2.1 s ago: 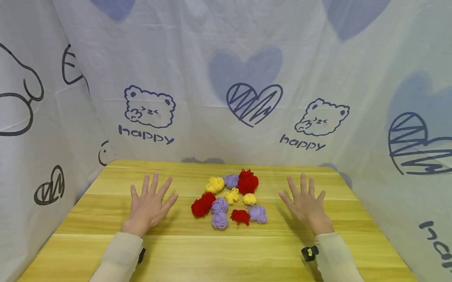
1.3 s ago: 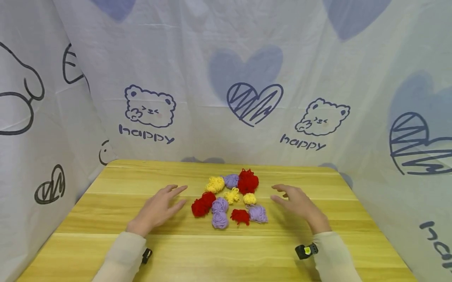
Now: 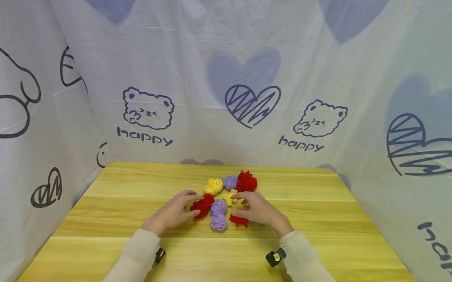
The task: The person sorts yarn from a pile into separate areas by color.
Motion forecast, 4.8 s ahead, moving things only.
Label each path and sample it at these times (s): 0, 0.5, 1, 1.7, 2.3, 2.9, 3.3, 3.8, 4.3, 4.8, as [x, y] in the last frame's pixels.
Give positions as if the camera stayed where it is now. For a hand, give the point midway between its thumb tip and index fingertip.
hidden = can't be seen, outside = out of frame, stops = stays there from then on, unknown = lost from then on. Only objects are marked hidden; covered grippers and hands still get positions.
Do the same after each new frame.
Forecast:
oblong purple yarn skein: [219, 215] [219, 215] [219, 215] [217, 218] [217, 218] [217, 218] [217, 217] [218, 216] [221, 212] [226, 208]
right hand: [229, 203] [216, 209] [213, 213] [212, 219] [213, 220] [214, 219] [214, 216] [216, 212] [220, 208] [224, 205]

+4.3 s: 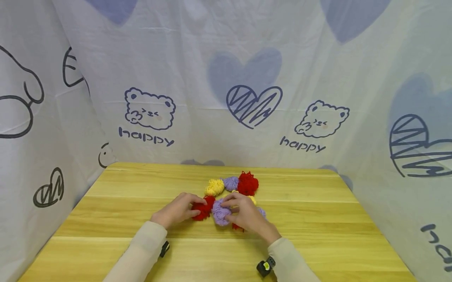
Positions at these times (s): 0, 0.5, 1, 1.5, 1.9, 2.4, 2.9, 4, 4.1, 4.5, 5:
oblong purple yarn skein: [222, 212] [227, 209] [233, 207] [241, 204] [249, 201] [266, 200] [285, 197] [318, 198] [321, 199] [325, 201] [328, 202]
right hand: [221, 208] [225, 205] [232, 203] [239, 201] [247, 199] [264, 197] [282, 194] [314, 195] [316, 195] [320, 197] [324, 199]

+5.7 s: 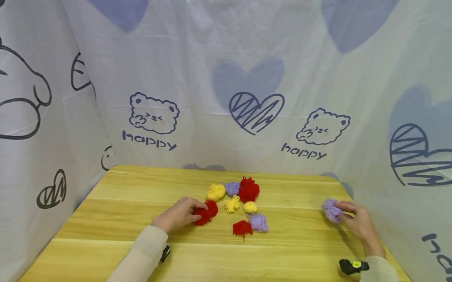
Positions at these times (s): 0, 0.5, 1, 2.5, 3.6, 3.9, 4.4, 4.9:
oblong red yarn skein: [206, 213] [206, 213] [206, 213] [192, 209] [165, 198] [159, 197] [154, 194] [151, 194]
left hand: [204, 210] [204, 210] [203, 210] [190, 206] [166, 196] [161, 195] [155, 193] [152, 192]

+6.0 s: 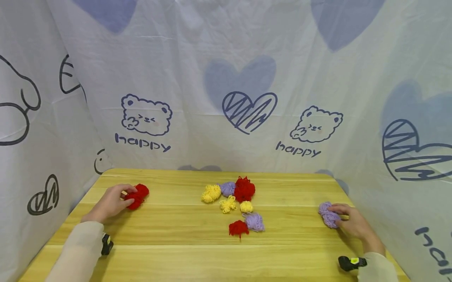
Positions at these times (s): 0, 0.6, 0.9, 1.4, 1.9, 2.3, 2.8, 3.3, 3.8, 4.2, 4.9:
left hand: [139, 195] [138, 195] [138, 193] [149, 184] [173, 184] [185, 185] [205, 187] [223, 186] [238, 186] [242, 185] [247, 190]

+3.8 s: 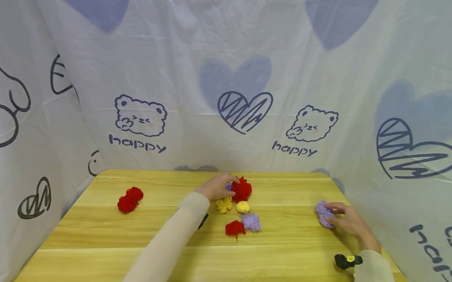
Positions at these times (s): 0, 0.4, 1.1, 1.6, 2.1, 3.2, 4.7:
large frayed red yarn bundle: [242, 190] [242, 190] [246, 192] [247, 191] [249, 191] [246, 183] [222, 191]
left hand: [235, 186] [238, 185] [244, 190] [244, 189] [249, 191] [244, 180] [218, 188]

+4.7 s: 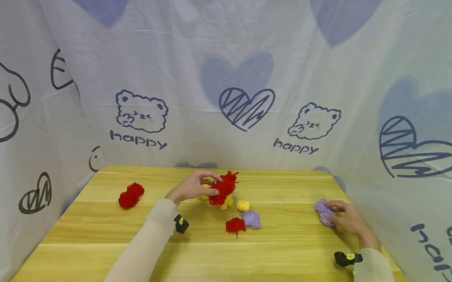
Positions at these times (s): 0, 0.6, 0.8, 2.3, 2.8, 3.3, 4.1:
large frayed red yarn bundle: [223, 189] [208, 190] [201, 190] [163, 193] [156, 194] [154, 196] [149, 197]
left hand: [219, 185] [206, 187] [199, 186] [164, 189] [159, 191] [156, 193] [152, 195]

